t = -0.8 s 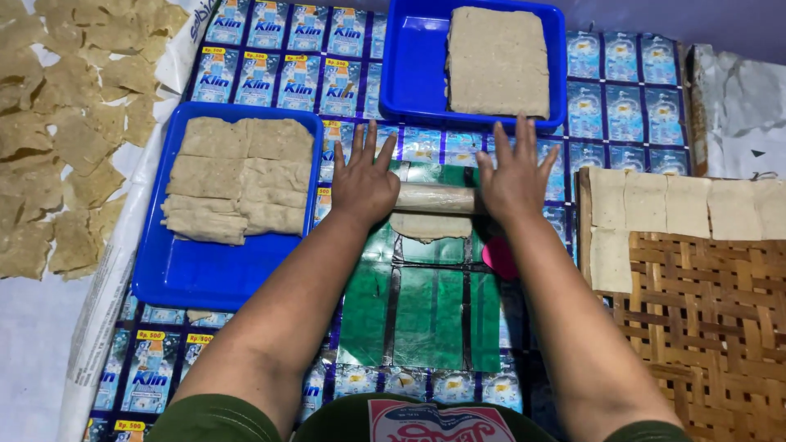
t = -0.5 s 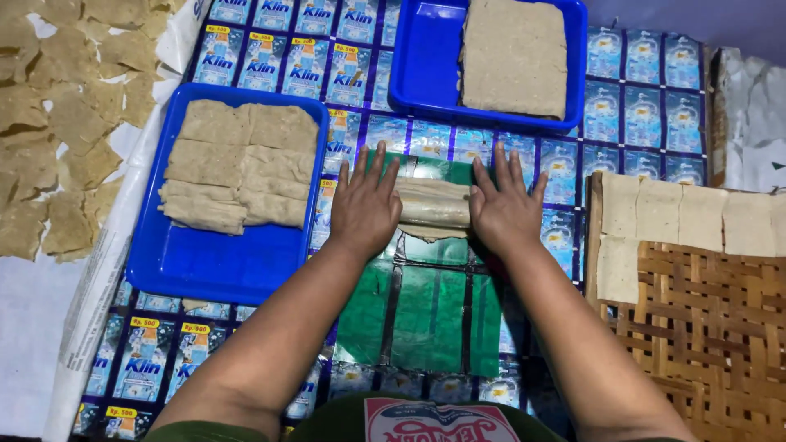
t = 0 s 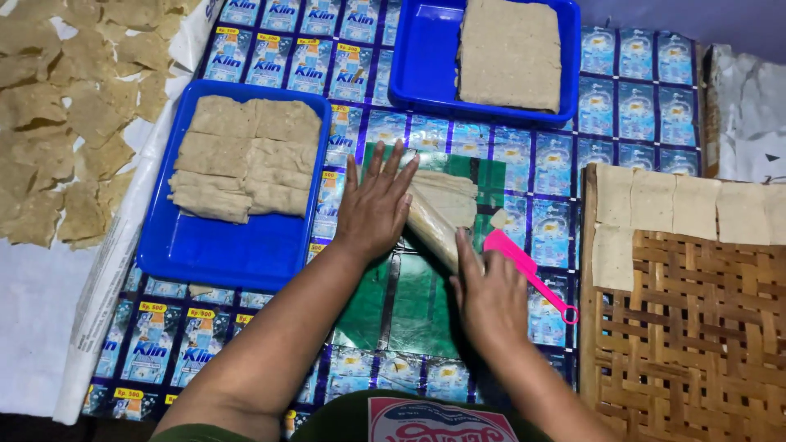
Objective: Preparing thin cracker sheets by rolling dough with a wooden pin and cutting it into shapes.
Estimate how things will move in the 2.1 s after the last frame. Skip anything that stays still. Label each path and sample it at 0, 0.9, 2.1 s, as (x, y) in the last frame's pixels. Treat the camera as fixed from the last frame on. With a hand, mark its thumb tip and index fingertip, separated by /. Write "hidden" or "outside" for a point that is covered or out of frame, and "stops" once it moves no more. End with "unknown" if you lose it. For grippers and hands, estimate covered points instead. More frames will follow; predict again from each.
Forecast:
wooden rolling pin: (432, 230) (431, 187) (426, 224)
flattened piece of dough: (445, 203) (428, 193) (429, 199)
left hand: (408, 194)/(417, 158) (392, 165)/(402, 126) (395, 208)/(393, 178)
right hand: (452, 281)/(460, 231) (449, 198)/(452, 160) (453, 220)/(480, 187)

